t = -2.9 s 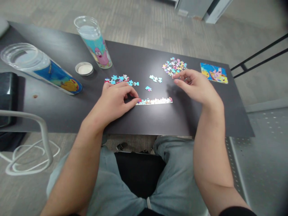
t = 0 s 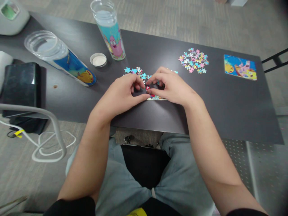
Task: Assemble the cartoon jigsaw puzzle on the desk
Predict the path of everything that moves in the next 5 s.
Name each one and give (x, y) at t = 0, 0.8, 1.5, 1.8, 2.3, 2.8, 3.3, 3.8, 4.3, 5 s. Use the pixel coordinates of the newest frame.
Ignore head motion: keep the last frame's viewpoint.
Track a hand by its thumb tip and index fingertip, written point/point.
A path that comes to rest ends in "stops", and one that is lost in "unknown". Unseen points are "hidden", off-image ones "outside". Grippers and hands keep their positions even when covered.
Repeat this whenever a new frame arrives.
red puzzle piece: (148, 89) (148, 91) (153, 98) stops
red, white and teal puzzle piece: hidden hidden hidden (134, 71) (138, 70) (139, 72) (161, 81) (159, 88) (158, 91) (158, 92)
left hand: (148, 97)/(143, 91) (148, 99)/(142, 93) (146, 94)/(142, 90) (133, 77)/(133, 69) (142, 77)/(138, 75) (141, 78)/(137, 75) (173, 87)/(158, 83) (167, 97)/(152, 85) (171, 101)/(153, 91) (158, 97)/(153, 93)
right hand: (149, 91)/(147, 88) (146, 95)/(148, 91) (164, 86)/(166, 86) (177, 92)/(185, 91) (176, 101)/(182, 95) (183, 104)/(187, 97) (158, 85)/(161, 82) (155, 91)/(158, 89) (155, 94)/(160, 92) (156, 89)/(161, 89)

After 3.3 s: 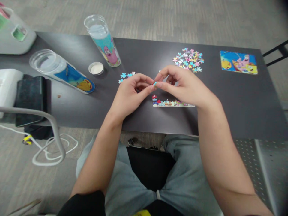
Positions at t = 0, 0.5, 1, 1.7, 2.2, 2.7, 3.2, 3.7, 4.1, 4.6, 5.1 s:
red, white and teal puzzle piece: (154, 84) (154, 91) (154, 93) (154, 94) (150, 95) stops
blue puzzle piece with red stripe: hidden hidden hidden hidden hidden (128, 81) (129, 81) (130, 84) (148, 82) (148, 80) (149, 91)
left hand: (165, 89)/(153, 86) (162, 99)/(148, 88) (167, 103)/(149, 93) (155, 99)/(150, 95) (144, 94)/(139, 91) (126, 85)/(123, 84) (128, 86)/(128, 85) (132, 89)/(129, 83) (150, 80)/(144, 83) (154, 89)/(142, 84) (150, 100)/(143, 90)
right hand: (152, 88)/(156, 85) (150, 94)/(153, 92) (151, 97)/(156, 94) (151, 92)/(157, 91) (156, 89)/(161, 87) (159, 90)/(163, 86) (155, 91)/(162, 87) (158, 91)/(161, 87) (147, 92)/(149, 87) (141, 85)/(147, 80) (144, 93)/(149, 89)

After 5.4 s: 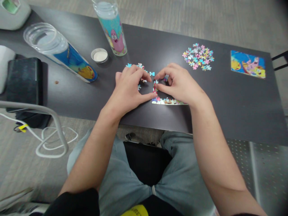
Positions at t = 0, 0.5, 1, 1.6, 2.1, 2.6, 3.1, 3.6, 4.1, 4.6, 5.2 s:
left hand: (154, 95)/(149, 84) (155, 93)/(150, 84) (138, 86)/(134, 82) (131, 76)/(133, 74) (135, 81)/(137, 73) (135, 88)/(137, 73) (136, 100)/(136, 80) (134, 101)/(134, 82) (131, 101)/(132, 85) (129, 100)/(135, 91) (145, 97)/(151, 83)
right hand: (154, 87)/(156, 83) (157, 83)/(157, 80) (165, 81)/(164, 78) (177, 77)/(176, 72) (162, 85)/(163, 73) (150, 81)/(154, 71) (141, 76)/(134, 67) (139, 81)/(135, 80) (146, 76)/(139, 70) (144, 71)/(135, 67) (160, 68)/(158, 68)

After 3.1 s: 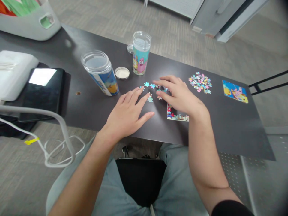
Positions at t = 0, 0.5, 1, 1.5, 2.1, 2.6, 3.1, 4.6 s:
bright blue puzzle piece: hidden hidden hidden hidden hidden (147, 88) (147, 88) (147, 96)
left hand: (154, 114)/(152, 96) (151, 115)/(150, 97) (149, 115)/(148, 100) (147, 114)/(151, 106) (161, 111)/(165, 99) (151, 101)/(153, 84) (144, 100)/(146, 83) (142, 107)/(145, 96)
right hand: (157, 93)/(151, 84) (155, 97)/(151, 96) (160, 93)/(153, 87) (160, 89)/(152, 85) (176, 89)/(172, 88) (184, 99)/(180, 95) (159, 103)/(154, 96) (147, 97)/(147, 95)

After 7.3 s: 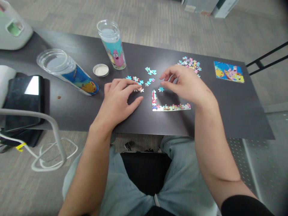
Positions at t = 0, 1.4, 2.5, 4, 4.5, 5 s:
light blue and white puzzle piece: (148, 69) (148, 70) (150, 73) (153, 90) stops
light blue puzzle piece: (150, 72) hidden hidden hidden (155, 74) (158, 72)
left hand: (141, 99)/(143, 90) (154, 101)/(155, 92) (152, 99)/(154, 91) (153, 100)/(155, 98) stops
right hand: (161, 84)/(160, 83) (151, 73)/(146, 69) (149, 77)/(151, 71) (150, 92)/(154, 87) (154, 77)/(155, 73) (153, 78)/(155, 73)

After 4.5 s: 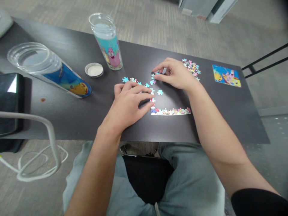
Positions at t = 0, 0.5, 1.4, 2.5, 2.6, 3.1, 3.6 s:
light blue puzzle piece: (153, 76) (157, 73) (155, 83) (154, 90) stops
right hand: (153, 79)/(153, 74) (152, 80)/(154, 74) (153, 91)/(158, 85) (152, 96)/(159, 90) (152, 96)/(160, 90) (152, 97)/(161, 89) (160, 97)/(162, 92)

